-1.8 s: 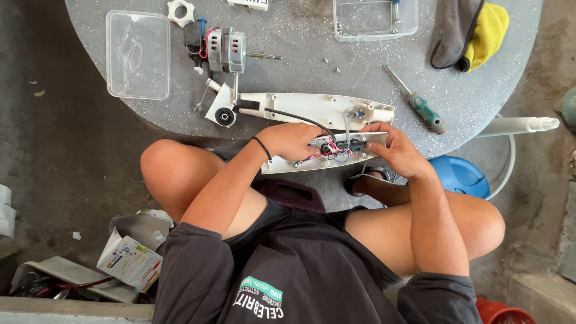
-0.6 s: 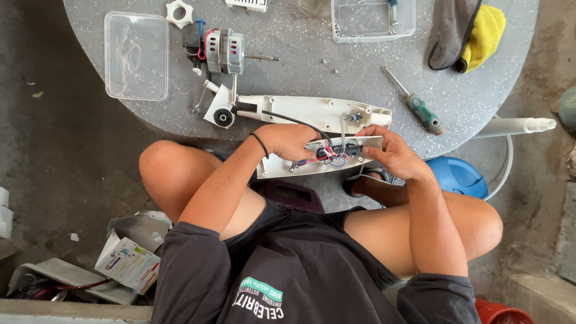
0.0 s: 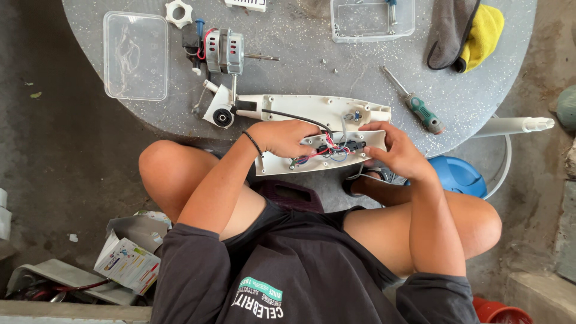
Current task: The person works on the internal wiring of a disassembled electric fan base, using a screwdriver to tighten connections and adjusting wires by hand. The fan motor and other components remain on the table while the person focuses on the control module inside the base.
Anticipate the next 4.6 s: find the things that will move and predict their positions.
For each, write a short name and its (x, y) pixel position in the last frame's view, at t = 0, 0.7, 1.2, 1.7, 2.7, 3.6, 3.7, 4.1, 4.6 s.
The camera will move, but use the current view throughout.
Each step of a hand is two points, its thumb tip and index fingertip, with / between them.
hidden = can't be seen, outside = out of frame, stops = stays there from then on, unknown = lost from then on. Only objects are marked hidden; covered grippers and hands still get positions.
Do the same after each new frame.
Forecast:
left hand: (312, 154)/(319, 140) (311, 153)/(317, 137) (302, 168)/(312, 125) (308, 169)/(319, 126) (310, 168)/(323, 127) (308, 169)/(320, 134) stops
right hand: (365, 150)/(363, 129) (346, 156)/(346, 142) (348, 152)/(348, 138) (356, 148)/(358, 136) (342, 158)/(338, 141) (341, 156)/(345, 140) (347, 157)/(352, 142) (354, 157)/(352, 144) (365, 155)/(364, 147)

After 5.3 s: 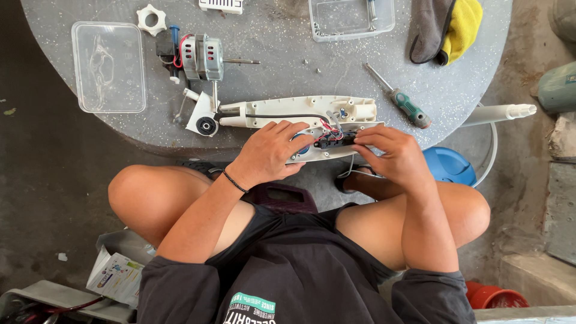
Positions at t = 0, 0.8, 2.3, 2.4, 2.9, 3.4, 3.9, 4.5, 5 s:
white fan control panel housing half: (320, 147) (320, 132) (315, 145) (315, 144) (315, 145) (311, 145) (303, 136) (310, 133) (307, 126)
black push-button switch block with wires: (337, 140) (338, 127) (332, 136) (333, 136) (332, 135) (329, 137) (324, 130) (328, 126) (325, 122)
white fan rear housing half with black cable: (301, 111) (301, 111) (301, 111) (301, 111) (301, 111) (301, 111) (292, 99) (297, 90) (295, 89)
left hand: (299, 166)/(312, 138) (300, 157)/(307, 124) (310, 153)/(308, 130) (308, 153)/(307, 132) (305, 149)/(310, 130) (304, 145)/(306, 130) (298, 136)/(302, 118) (301, 132)/(304, 119) (301, 133)/(298, 109)
right hand: (358, 146)/(358, 140) (365, 122)/(364, 105) (357, 125)/(362, 113) (357, 126)/(363, 112) (355, 126)/(362, 111) (363, 127)/(373, 103) (363, 125)/(364, 108) (363, 113)/(365, 100) (343, 127)/(342, 116)

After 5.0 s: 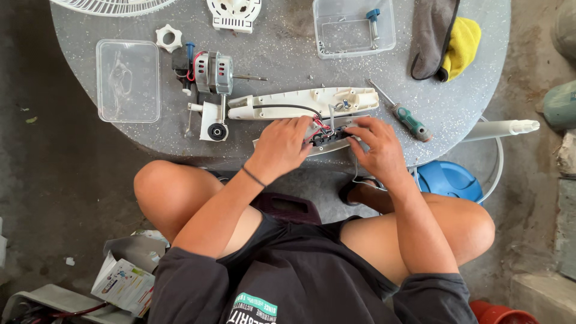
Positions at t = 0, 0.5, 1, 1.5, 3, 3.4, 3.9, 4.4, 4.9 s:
green and gray screwdriver: (402, 114) (402, 114) (402, 114) (402, 114) (402, 114) (402, 114) (402, 114) (402, 114) (389, 117)
small silver screw: (323, 86) (323, 86) (323, 86) (323, 86) (323, 86) (322, 86) (311, 137) hidden hidden
left hand: (309, 146)/(307, 123) (311, 161)/(311, 132) (307, 168)/(309, 152) (306, 165)/(309, 150) (308, 168)/(309, 153) (305, 155)/(305, 145) (303, 150)/(303, 139) (303, 160)/(303, 149) (300, 167)/(300, 153)
right hand: (350, 141)/(348, 130) (351, 140)/(351, 132) (363, 143)/(362, 136) (341, 148)/(345, 139) (341, 91)/(340, 86) (326, 92)/(330, 89) (323, 148)/(325, 141) (387, 131)/(389, 127) (381, 127)/(377, 124)

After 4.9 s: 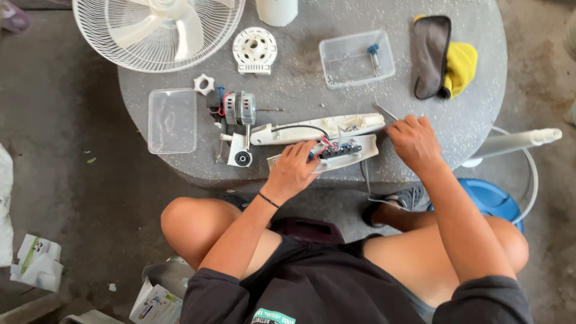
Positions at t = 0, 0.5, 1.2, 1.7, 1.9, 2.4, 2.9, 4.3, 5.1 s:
white fan control panel housing half: (324, 156) (314, 143) (342, 138) stops
black push-button switch block with wires: (341, 150) (333, 141) hidden hidden hidden (358, 138) stops
green and gray screwdriver: (399, 121) (402, 116) (527, 137) (532, 137) (525, 137) (501, 169) (408, 212) (382, 252) (378, 231)
small silver screw: hidden hidden hidden hidden hidden hidden (362, 190) (332, 239) (318, 224)
left hand: (318, 174)/(318, 161) (312, 163)/(313, 146) (431, 99)/(425, 100) (417, 84)/(409, 87) (418, 86)/(411, 91) (445, 133)/(447, 124) (358, 183)/(363, 175) (324, 228)/(327, 225) (317, 219)/(315, 211)
right hand: (393, 134)/(388, 131) (401, 130)/(414, 110) (509, 147)/(523, 138) (510, 149)/(525, 137) (505, 150)/(518, 138) (485, 177)/(495, 162) (409, 217)/(413, 199) (389, 251)/(387, 231) (406, 237)/(416, 222)

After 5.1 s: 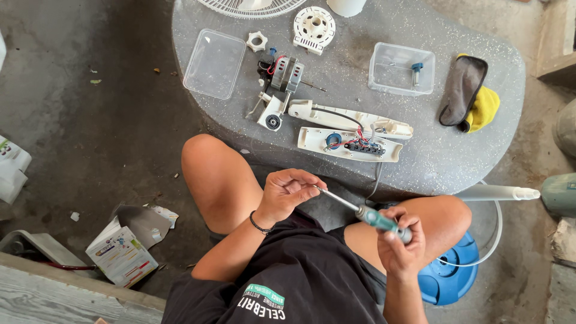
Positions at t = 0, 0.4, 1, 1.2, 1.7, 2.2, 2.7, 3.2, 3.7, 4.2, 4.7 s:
white fan control panel housing half: (350, 145) (350, 145) (343, 137) (342, 139) (344, 138) (347, 139) (348, 138) (352, 136) stops
black push-button switch block with wires: (364, 148) (364, 148) (364, 148) (360, 138) (362, 138) (366, 137) (367, 136) (370, 133) (371, 132) (372, 130) (359, 127)
green and gray screwdriver: (367, 214) (358, 206) (411, 194) (407, 196) (385, 184) (379, 172) (369, 157) (363, 150) (360, 149) (364, 145) hidden
small silver screw: (318, 187) (319, 174) (378, 152) (374, 155) (353, 147) (352, 137) (354, 127) (358, 123) (359, 125) (360, 122) hidden
white fan rear housing half with black cable: (351, 119) (351, 119) (351, 119) (351, 119) (351, 119) (345, 113) (346, 111) (347, 109) (348, 107) (350, 104) (349, 101)
left hand: (313, 191)/(314, 182) (318, 179)/(318, 166) (332, 140)/(338, 129) (338, 137)/(341, 130) (344, 139)/(346, 129) (348, 139)/(343, 131) (346, 137)/(343, 131) (348, 137)/(348, 129) (350, 132)/(349, 128) stops
right hand: (387, 232)/(399, 221) (380, 226)/(374, 210) (428, 218)/(433, 208) (424, 217)/(431, 211) (398, 205)/(408, 197) (387, 194)/(402, 185) (369, 174)/(383, 164) (359, 165)/(372, 157) (355, 170)/(366, 158) (355, 158)/(364, 149) (371, 135)/(370, 121)

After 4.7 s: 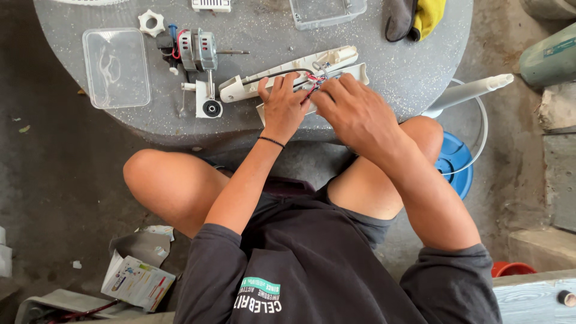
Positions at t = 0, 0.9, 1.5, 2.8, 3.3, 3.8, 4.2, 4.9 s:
white fan control panel housing half: (311, 95) (310, 99) (311, 100) (304, 108) (311, 112) stops
black push-button switch block with wires: (315, 90) (314, 92) (314, 93) (321, 106) (327, 110) stops
green and gray screwdriver: hidden hidden (333, 85) (350, 22) (343, 42) (355, 43) (375, 54) (364, 58)
small silver screw: (291, 48) (291, 48) (291, 48) (291, 48) (302, 48) (300, 49) (301, 74) (294, 75)
left hand: (307, 99)/(305, 99) (311, 102)/(308, 95) (311, 104)/(308, 97) (297, 115)/(293, 108) (284, 67)/(283, 58) (290, 63)/(293, 40) (293, 73)/(303, 50) (285, 79)/(289, 70)
right hand: (324, 113)/(317, 99) (309, 84)/(323, 72) (325, 94)/(338, 66) (358, 20)/outside (350, 47)/(364, 27) (371, 45)/(388, 23) (416, 42)/(420, 26) (406, 55)/(412, 34)

